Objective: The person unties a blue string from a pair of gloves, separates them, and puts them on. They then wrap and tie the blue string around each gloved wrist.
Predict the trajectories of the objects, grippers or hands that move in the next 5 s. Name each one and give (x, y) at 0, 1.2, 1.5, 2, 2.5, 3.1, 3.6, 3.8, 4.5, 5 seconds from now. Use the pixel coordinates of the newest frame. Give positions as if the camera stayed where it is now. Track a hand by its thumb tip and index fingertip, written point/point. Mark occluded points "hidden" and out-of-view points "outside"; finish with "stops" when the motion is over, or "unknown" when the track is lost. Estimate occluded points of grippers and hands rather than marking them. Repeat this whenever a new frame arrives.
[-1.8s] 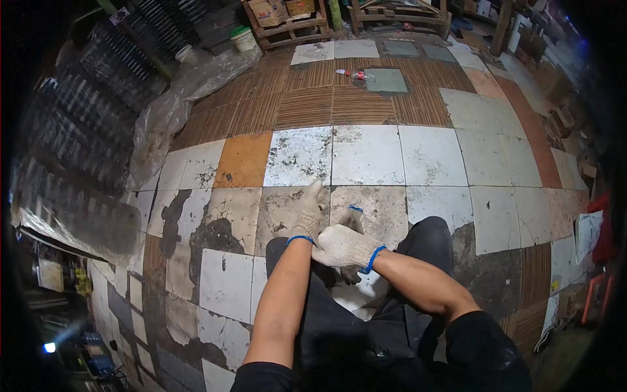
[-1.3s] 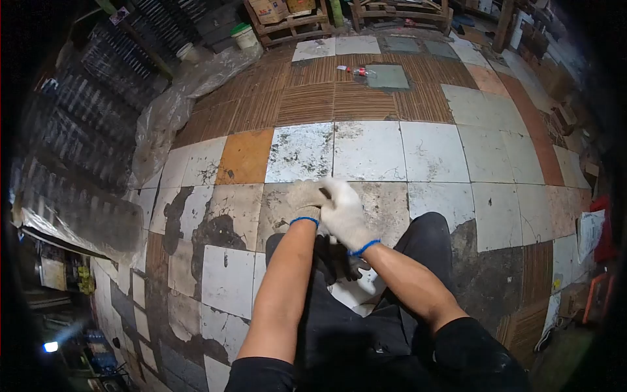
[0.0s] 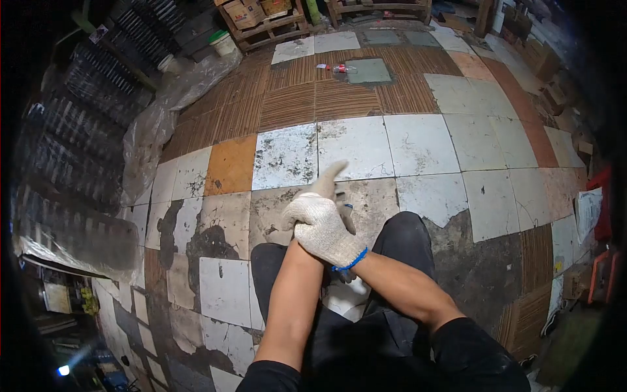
dirty knit glove with frayed grey cuff: (339, 269) (339, 269) (339, 269) (339, 269) (339, 269) (327, 244) (290, 203) (292, 210) (300, 213) (305, 233)
beige knit glove with blue cuff: hidden hidden hidden hidden (328, 244) (322, 231) (306, 195) (313, 205) (323, 200) (334, 200)
left hand: (338, 161)/(338, 171) (288, 148)/(299, 147) (290, 162)/(301, 161) (258, 160)/(273, 155) (251, 163)/(262, 157) (257, 158)/(264, 161) (299, 208)/(296, 188) (284, 212)/(288, 198) (291, 223)/(291, 212) (277, 245)/(283, 238)
right hand: (298, 225)/(291, 223) (289, 237)/(300, 235) (296, 261)/(305, 258) (288, 258)/(298, 256) (343, 247)/(352, 247) (329, 240)/(335, 236) (315, 217)/(315, 195) (350, 191)/(357, 167) (332, 198)/(331, 193) (330, 200)/(326, 199)

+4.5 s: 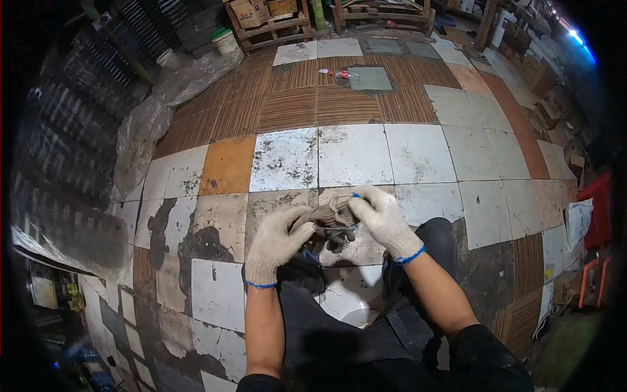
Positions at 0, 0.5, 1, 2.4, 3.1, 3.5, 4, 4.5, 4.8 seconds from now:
dirty knit glove with frayed grey cuff: (324, 216) (328, 235) (339, 239) (349, 231) (347, 220) (338, 242) (262, 299) (276, 304) (276, 304)
beige knit glove with blue cuff: (346, 204) (358, 204) (368, 194) (375, 190) (374, 186) (379, 189) (365, 189) (328, 219) (331, 224)
left hand: (311, 226)/(310, 215) (297, 248)/(302, 242) (318, 275)/(303, 285) (347, 260)/(348, 253) (344, 244)/(344, 235) (332, 292)/(330, 274) (220, 330)/(216, 304) (263, 296)/(226, 274) (314, 240)/(306, 228)
right hand: (355, 202)/(351, 197) (352, 203)/(346, 203) (369, 188)/(359, 193) (394, 173)/(380, 174) (394, 171)/(380, 172) (397, 170)/(385, 171) (391, 170)/(378, 170) (349, 200)/(336, 201) (358, 193)/(342, 189)

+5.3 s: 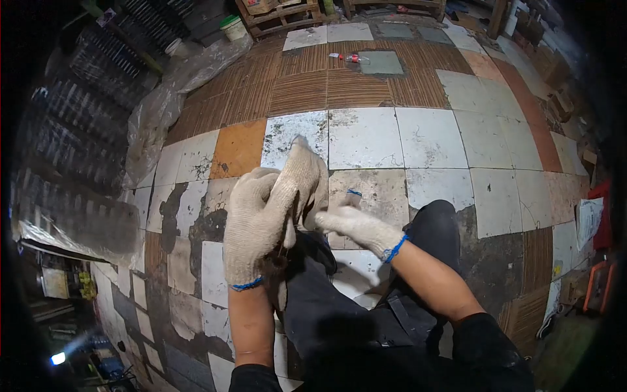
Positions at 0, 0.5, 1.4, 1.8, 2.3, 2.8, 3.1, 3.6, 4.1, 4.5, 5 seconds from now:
dirty knit glove with frayed grey cuff: (274, 279) (274, 279) (274, 279) (274, 279) (274, 279) (274, 279) (274, 279) (274, 279) (287, 263) hidden hidden
beige knit glove with blue cuff: (299, 186) (261, 204) (137, 257) (104, 280) (291, 223) (340, 243) (347, 214) (338, 241) (418, 167) (542, 160) (582, 212)
blue string: hidden (310, 245) (204, 219) (229, 222) (268, 226) (320, 230) (350, 193) (365, 178) (378, 163) (473, 178) (433, 256)
left hand: (293, 183)/(287, 188) (223, 181)/(237, 189) (132, 252)/(127, 247) (102, 275)/(93, 242) (243, 215)/(272, 189) (305, 252)/(271, 205) (328, 253)/(308, 217) (326, 228)/(325, 221) (303, 275)/(281, 235) (273, 266)/(265, 250) (191, 261)/(178, 248)
right hand: (316, 226)/(316, 229) (328, 244)/(315, 240) (349, 194)/(356, 179) (382, 172)/(368, 153) (318, 242)/(307, 226) (358, 207)/(331, 200) (359, 193)/(342, 182) (371, 171)/(368, 156) (426, 171)/(411, 134) (550, 163)/(543, 139) (594, 198)/(586, 198)

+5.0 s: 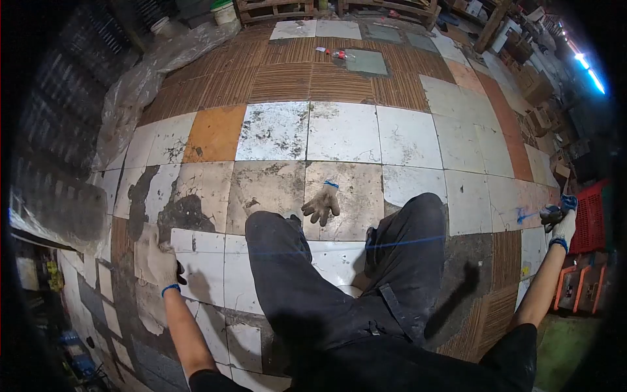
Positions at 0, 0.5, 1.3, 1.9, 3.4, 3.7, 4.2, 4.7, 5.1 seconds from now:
beige knit glove with blue cuff: (556, 212) (518, 194) (487, 183) (406, 227) (444, 279) (402, 250) (431, 319) (445, 193) (422, 193)
blue string: (431, 238) (443, 201) (416, 227) (354, 293) (354, 273) (344, 237) (313, 224) (282, 211) (291, 168)
left hand: (165, 246)/(151, 232) (217, 268)/(221, 259) (378, 315)/(389, 308) (331, 265)/(338, 273) (371, 283)/(370, 285) (383, 250)/(370, 259) (373, 330)/(375, 319) (325, 230)/(301, 184) (314, 186)/(314, 160)
right hand: (568, 201)/(561, 200) (524, 180)/(517, 175) (473, 177)/(465, 167) (397, 237)/(382, 225) (472, 330)/(442, 322) (378, 282)/(371, 260) (454, 335)/(404, 340) (434, 223)/(416, 164) (398, 222)/(393, 171)

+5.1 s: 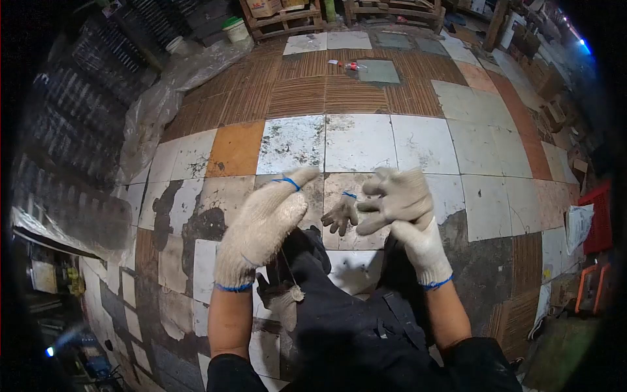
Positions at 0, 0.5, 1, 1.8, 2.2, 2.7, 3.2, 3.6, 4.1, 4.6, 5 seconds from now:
beige knit glove with blue cuff: (397, 199) (361, 296) stops
blue string: (289, 182) (392, 225) (382, 203) (189, 232) (439, 210) (437, 205) (399, 224) (420, 203) (440, 181) (403, 195) (398, 179)
left hand: (304, 197)/(313, 174) (408, 249)/(413, 231) (406, 249)/(409, 215) (193, 221)/(208, 210) (164, 234)/(178, 239) (377, 269)/(364, 246) (379, 250)/(380, 253) (379, 280)/(377, 279) (346, 339)/(378, 296) (399, 303)/(390, 280) (382, 136)/(361, 109)
right hand: (395, 227)/(392, 180) (392, 322)/(393, 302) (377, 240)/(368, 214) (416, 199)/(405, 209) (452, 192)/(447, 195) (461, 185)/(454, 186) (408, 218)/(396, 225) (391, 244)/(403, 245) (441, 184)/(433, 178) (444, 161)/(396, 162) (463, 160)/(403, 144)

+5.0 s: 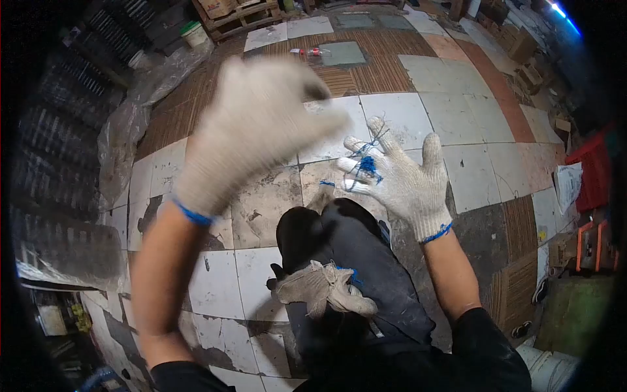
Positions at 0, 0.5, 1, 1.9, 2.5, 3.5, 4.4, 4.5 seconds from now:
beige knit glove with blue cuff: (349, 294) (349, 294) (349, 294) (349, 294) (349, 294) (348, 286) (429, 136) (441, 123)
blue string: (367, 164) (239, 153) (207, 221) (259, 291) (191, 260) (299, 206) stops
left hand: (336, 121)/(309, 94) (232, 154)/(223, 148) (179, 219)/(162, 210) (266, 314)/(259, 314) (151, 253)/(191, 234) (296, 273)/(288, 242) (270, 214)/(261, 194) (259, 213)/(251, 194)
right hand: (437, 134)/(367, 125) (417, 157)/(375, 169) (430, 187)/(413, 193) (376, 261)/(381, 245) (279, 264)/(273, 223) (367, 295)/(373, 283) (450, 164)/(457, 137) (453, 158)/(461, 131)

